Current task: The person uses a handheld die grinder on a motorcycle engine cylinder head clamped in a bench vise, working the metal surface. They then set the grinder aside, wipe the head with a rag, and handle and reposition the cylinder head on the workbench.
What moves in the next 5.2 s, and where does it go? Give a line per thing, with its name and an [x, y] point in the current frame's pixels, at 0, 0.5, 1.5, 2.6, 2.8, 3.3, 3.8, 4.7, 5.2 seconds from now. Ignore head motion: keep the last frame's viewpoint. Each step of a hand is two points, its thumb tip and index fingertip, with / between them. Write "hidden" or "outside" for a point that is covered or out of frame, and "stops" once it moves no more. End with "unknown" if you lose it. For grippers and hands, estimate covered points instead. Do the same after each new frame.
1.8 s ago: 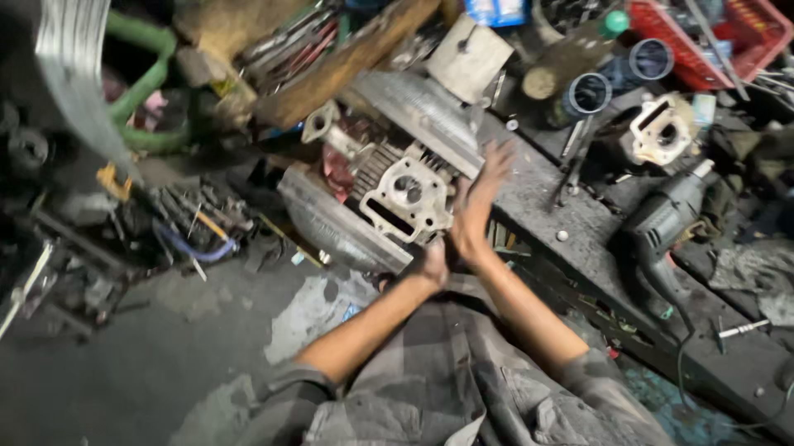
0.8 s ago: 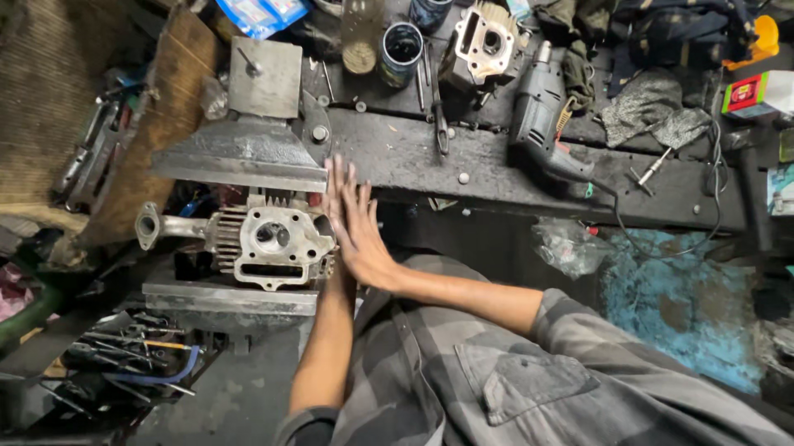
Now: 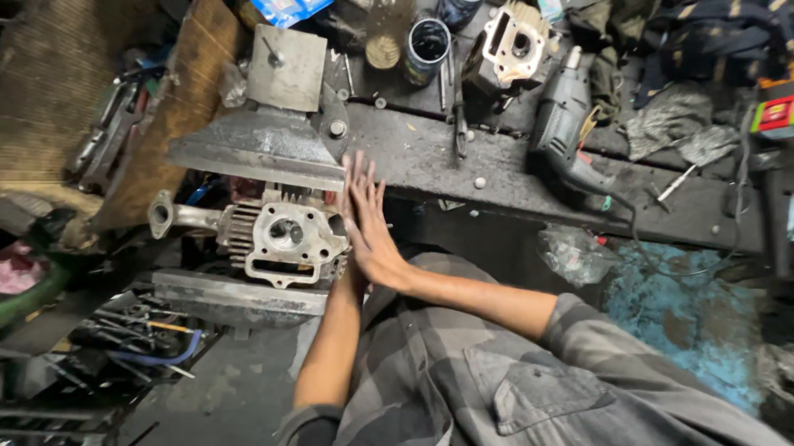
left hand: [386, 212]/[369, 174] [345, 212]/[364, 183] [345, 216]/[366, 191] [350, 214]/[366, 190] [350, 210]/[382, 188] [352, 205]/[362, 167] [358, 206]/[363, 175] [347, 204]/[378, 178] [356, 222]/[374, 200]
right hand: [342, 205]/[353, 162] [345, 195]/[363, 152] [346, 181]/[364, 139] [347, 187]/[361, 144] [349, 191]/[359, 148] [350, 199]/[364, 155] [354, 189]/[359, 151] [357, 181]/[368, 139] [355, 170]/[370, 131]

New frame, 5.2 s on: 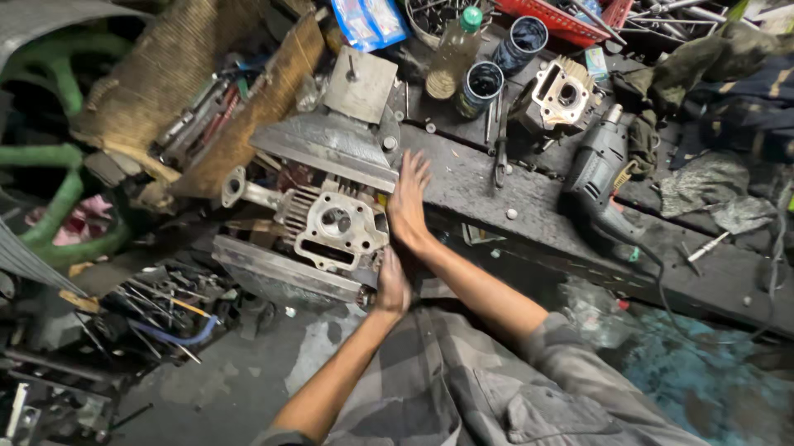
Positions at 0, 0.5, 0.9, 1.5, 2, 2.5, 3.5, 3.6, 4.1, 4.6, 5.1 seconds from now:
thin black rod: hidden hidden hidden hidden hidden hidden hidden hidden [397, 245] [442, 192] [443, 125]
left hand: [382, 238]/[401, 221] [385, 243]/[401, 222] [389, 239]/[401, 221] [374, 214]/[399, 194] [380, 221]/[399, 203] [388, 233]/[399, 217] [403, 239]/[408, 226] [404, 246]/[408, 234] [380, 281]/[390, 277] [364, 309]/[371, 299] [350, 357]/[370, 327]
right hand: [390, 190]/[409, 157] [393, 192]/[415, 155] [402, 191]/[425, 159] [395, 219]/[405, 179] [388, 216]/[405, 174] [396, 191]/[423, 155] [410, 176]/[431, 144] [410, 187]/[421, 158] [408, 252]/[414, 231] [438, 188]/[447, 189] [415, 207]/[401, 190]

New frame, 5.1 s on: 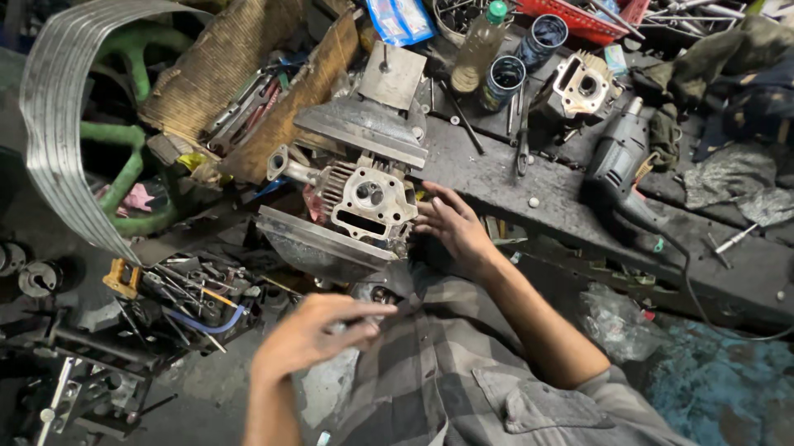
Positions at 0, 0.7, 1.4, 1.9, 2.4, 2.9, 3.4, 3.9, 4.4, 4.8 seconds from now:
steel engine valve: hidden hidden hidden hidden hidden [365, 267] [456, 233] [494, 222] [514, 224] [500, 219]
olive green rag: [726, 59] [726, 59] [726, 59] [709, 65] [616, 156] [527, 244] [486, 233] [537, 213] [509, 237] [527, 226]
left hand: [376, 335]/[396, 307] [347, 221]/[358, 192] [298, 214]/[308, 186] [269, 216]/[271, 190] [260, 216]/[248, 192] [359, 266]/[356, 245] [483, 252]/[474, 235] [468, 242]/[462, 224] [485, 244]/[480, 238] [476, 237]/[471, 224]
right hand: [438, 201]/[424, 185] [413, 210]/[396, 199] [397, 204]/[378, 203] [696, 61]/[718, 53] outside [537, 244]/[530, 233] [482, 233]/[478, 220] [562, 180]/[501, 183] [489, 213]/[473, 196] [565, 183]/[501, 185]

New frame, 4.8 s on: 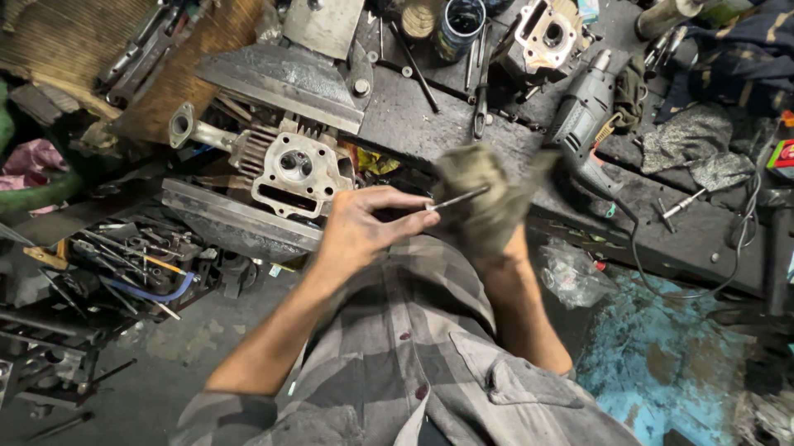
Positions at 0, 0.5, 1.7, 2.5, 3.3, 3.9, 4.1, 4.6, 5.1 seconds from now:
steel engine valve: [457, 199] [463, 210] [593, 141] [634, 140] [486, 173] [473, 181] [465, 208] [439, 170] [455, 186]
olive green rag: [486, 201] [452, 235] [574, 161] [597, 178] [480, 164] [457, 176] [456, 170] [422, 167] [436, 153]
left hand: [430, 219]/[426, 203] [429, 226]/[431, 193] [470, 226]/[473, 193] [435, 270]/[443, 252] [469, 242]/[481, 210] [453, 228]/[473, 215] [467, 259]/[484, 251] [436, 209]/[437, 201] [456, 231]/[465, 225]
right hand: [526, 160]/[460, 160] [442, 185]/[410, 182] [567, 164]/[559, 138] [624, 171]/[590, 142] [506, 158]/[481, 141] [458, 190]/[454, 179] [456, 174]/[448, 163] [443, 197]/[428, 181] [462, 180]/[438, 176]

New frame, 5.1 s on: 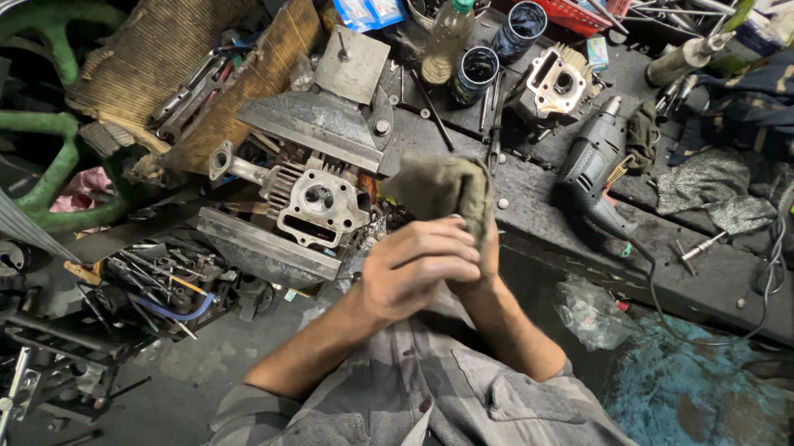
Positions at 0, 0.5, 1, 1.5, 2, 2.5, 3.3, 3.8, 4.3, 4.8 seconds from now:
steel engine valve: [458, 222] [455, 203] [391, 123] [338, 56] [363, 73] stops
olive green rag: [444, 188] [424, 195] [466, 196] [422, 229] [454, 298] [380, 185] [397, 163] [391, 160] [430, 305] [428, 306]
left hand: [457, 264]/[464, 259] [458, 253]/[467, 239] [375, 118]/[379, 111] [373, 74]/[362, 55] [414, 284]/[418, 269] [443, 281]/[460, 278] [404, 291]/[417, 285] [386, 304]/[401, 299] [382, 346]/[372, 311] [413, 336]/[410, 307]
right hand: [469, 215]/[447, 210] [430, 251]/[436, 234] [540, 181]/[477, 164] [458, 227]/[445, 216] [497, 283]/[482, 271] [390, 230]/[352, 203] [436, 180]/[390, 183] [417, 179]/[388, 181] [451, 312]/[423, 291] [448, 319]/[424, 278]

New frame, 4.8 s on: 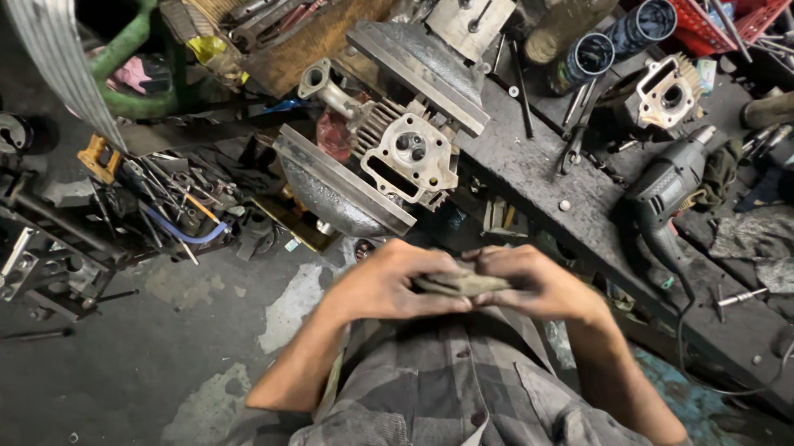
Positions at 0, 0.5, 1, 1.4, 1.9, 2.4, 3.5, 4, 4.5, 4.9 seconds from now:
olive green rag: [462, 284] [438, 158] [445, 145] [436, 151] [460, 150] [454, 137] [514, 174] stops
navy plaid cloth: hidden hidden hidden hidden hidden hidden hidden [746, 198] [660, 246] [564, 298]
left hand: [455, 307]/[457, 279] [459, 305]/[463, 290] [452, 301]/[457, 289] [463, 309]/[466, 295] [434, 283]/[439, 273] [428, 297]/[433, 287] [420, 277]/[426, 269] [431, 269]/[436, 262] [424, 265]/[429, 260] [492, 255]/[512, 215]
right hand: [494, 300]/[475, 254] [454, 190]/[452, 173] [469, 167]/[455, 146] [455, 165]/[425, 152] [503, 174]/[468, 151] [484, 176]/[453, 146] [528, 207]/[540, 179] outside unknown

